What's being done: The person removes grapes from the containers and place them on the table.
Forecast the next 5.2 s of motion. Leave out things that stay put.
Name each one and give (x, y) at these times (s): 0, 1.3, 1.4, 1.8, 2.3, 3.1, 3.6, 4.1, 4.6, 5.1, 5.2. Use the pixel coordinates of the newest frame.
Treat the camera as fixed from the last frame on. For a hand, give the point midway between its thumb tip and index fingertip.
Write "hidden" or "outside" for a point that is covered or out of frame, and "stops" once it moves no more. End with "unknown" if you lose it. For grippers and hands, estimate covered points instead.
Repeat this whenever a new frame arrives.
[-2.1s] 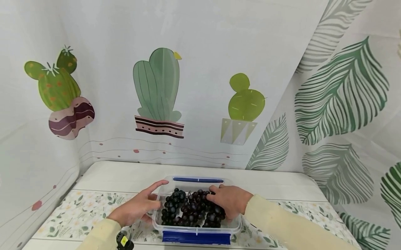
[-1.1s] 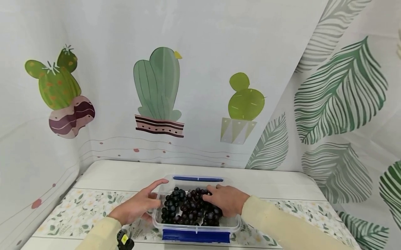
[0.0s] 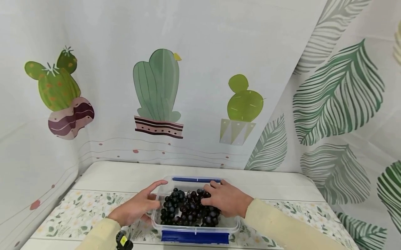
bunch of dark purple grapes: (211, 209) (214, 200) (214, 199) (214, 191) (214, 187) (214, 179) (215, 174) (220, 169) (227, 164) (236, 160) (237, 160)
right hand: (214, 209) (213, 191) (213, 189) (213, 181) (213, 177) (214, 167) (216, 162) (222, 157) (229, 153) (237, 149) (239, 148)

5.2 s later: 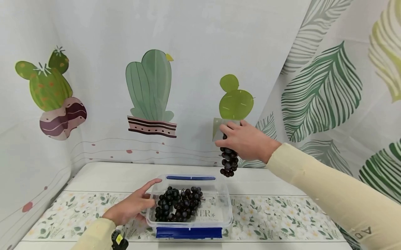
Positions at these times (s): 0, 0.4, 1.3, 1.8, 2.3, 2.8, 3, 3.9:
bunch of dark purple grapes: (229, 156) (233, 157) (239, 163) (240, 166) (241, 165) (244, 163) (246, 162) (252, 164)
right hand: (230, 145) (234, 146) (243, 151) (243, 156) (244, 156) (246, 154) (250, 154) (255, 154)

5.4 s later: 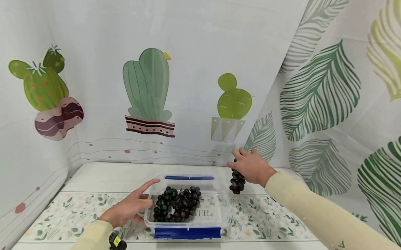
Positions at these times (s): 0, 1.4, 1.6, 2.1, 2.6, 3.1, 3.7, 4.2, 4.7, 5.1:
bunch of dark purple grapes: (237, 177) (238, 180) (238, 180) (239, 181) (241, 181) (244, 182) (246, 183) (250, 185) (253, 187) (254, 187)
right hand: (241, 169) (240, 171) (241, 171) (242, 173) (244, 173) (246, 173) (249, 172) (253, 174) (256, 176) (260, 177)

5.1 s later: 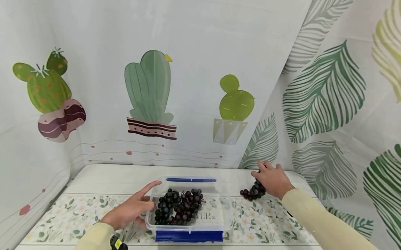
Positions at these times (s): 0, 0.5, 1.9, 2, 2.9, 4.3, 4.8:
bunch of dark purple grapes: (256, 190) (258, 190) (261, 192) (261, 192) (263, 193) (267, 194) (267, 194)
right hand: (262, 179) (266, 180) (272, 184) (272, 184) (275, 187) (278, 192) (274, 195)

